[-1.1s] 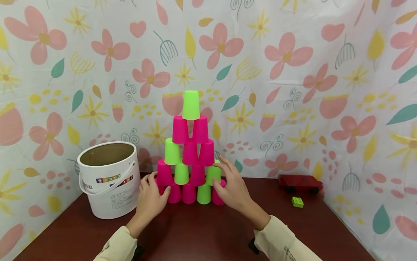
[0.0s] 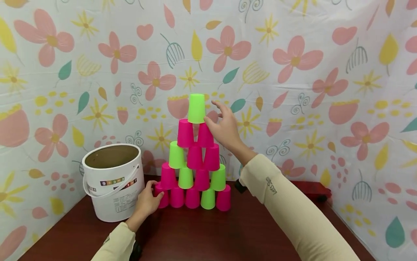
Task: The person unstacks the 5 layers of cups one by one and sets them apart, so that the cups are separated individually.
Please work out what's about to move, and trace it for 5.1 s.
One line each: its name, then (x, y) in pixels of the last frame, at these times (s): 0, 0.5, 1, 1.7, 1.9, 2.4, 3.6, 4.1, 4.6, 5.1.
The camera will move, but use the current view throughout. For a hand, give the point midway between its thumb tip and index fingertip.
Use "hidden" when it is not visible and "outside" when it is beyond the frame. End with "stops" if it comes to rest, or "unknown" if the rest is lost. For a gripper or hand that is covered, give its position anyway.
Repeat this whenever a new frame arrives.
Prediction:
green plastic cup: (197, 108) (197, 109) (198, 108) (229, 120) (238, 139) (259, 177) (266, 200) (267, 201) (266, 204) (265, 205)
right hand: (215, 109) (203, 99) (205, 100) (238, 113) (249, 131) (269, 169) (275, 194) (276, 196) stops

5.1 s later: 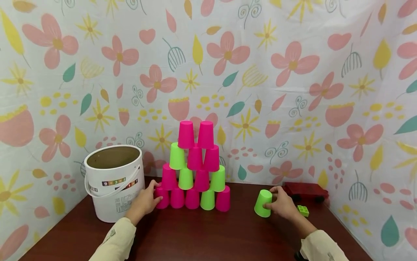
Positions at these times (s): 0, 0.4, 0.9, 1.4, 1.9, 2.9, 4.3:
pink plastic cup: (206, 135) (206, 135) (206, 135) (206, 135) (206, 135) (207, 134) (240, 160)
right hand: (274, 198) (272, 186) (252, 179) (234, 159) (220, 135) (214, 129) (249, 155)

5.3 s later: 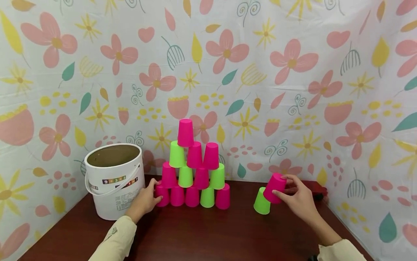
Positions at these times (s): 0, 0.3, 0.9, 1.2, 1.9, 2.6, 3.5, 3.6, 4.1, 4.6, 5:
pink plastic cup: (275, 188) (283, 192) (286, 197) (282, 199) (281, 201) (287, 199) stops
pink plastic cup: (186, 133) (186, 133) (186, 133) (186, 133) (186, 133) (186, 133) (186, 133) (186, 133) (185, 133) (185, 134) (198, 133)
right hand: (284, 184) (292, 187) (295, 192) (291, 195) (291, 199) (273, 176) (219, 138) (210, 133) (191, 127) (191, 128) (205, 127)

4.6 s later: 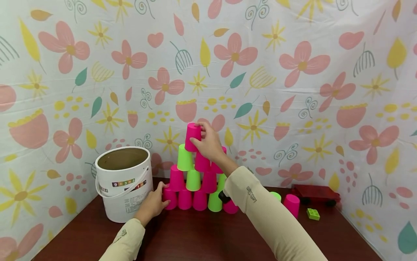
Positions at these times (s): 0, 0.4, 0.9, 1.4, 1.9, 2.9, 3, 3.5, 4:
pink plastic cup: (193, 137) (206, 137) (227, 155) (254, 175) (295, 197) (297, 212) (293, 212) (281, 216) (278, 218)
right hand: (200, 131) (214, 131) (237, 150) (265, 170) (305, 191) (307, 205) (303, 206) (289, 211) (287, 214)

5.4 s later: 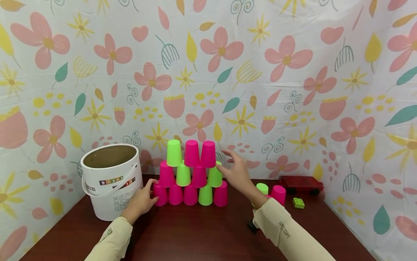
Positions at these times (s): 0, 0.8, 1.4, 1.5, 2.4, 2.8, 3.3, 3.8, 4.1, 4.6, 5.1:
pink plastic cup: (208, 154) (208, 154) (223, 159) (227, 162) (280, 188) (293, 196) (288, 211) stops
right hand: (226, 158) (216, 150) (231, 155) (236, 158) (291, 184) (303, 191) (297, 207) (298, 210) (296, 199) (264, 180) (224, 163)

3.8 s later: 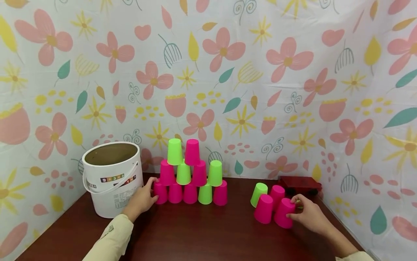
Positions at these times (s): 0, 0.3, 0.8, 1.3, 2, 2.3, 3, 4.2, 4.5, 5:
pink plastic cup: (192, 152) (192, 152) (192, 152) (192, 152) (192, 153) (192, 154) (211, 166) (301, 195) (306, 194) (311, 206)
right hand: (296, 210) (295, 199) (264, 179) (224, 162) (198, 148) (199, 149) (219, 163) (314, 190) (319, 189) (323, 200)

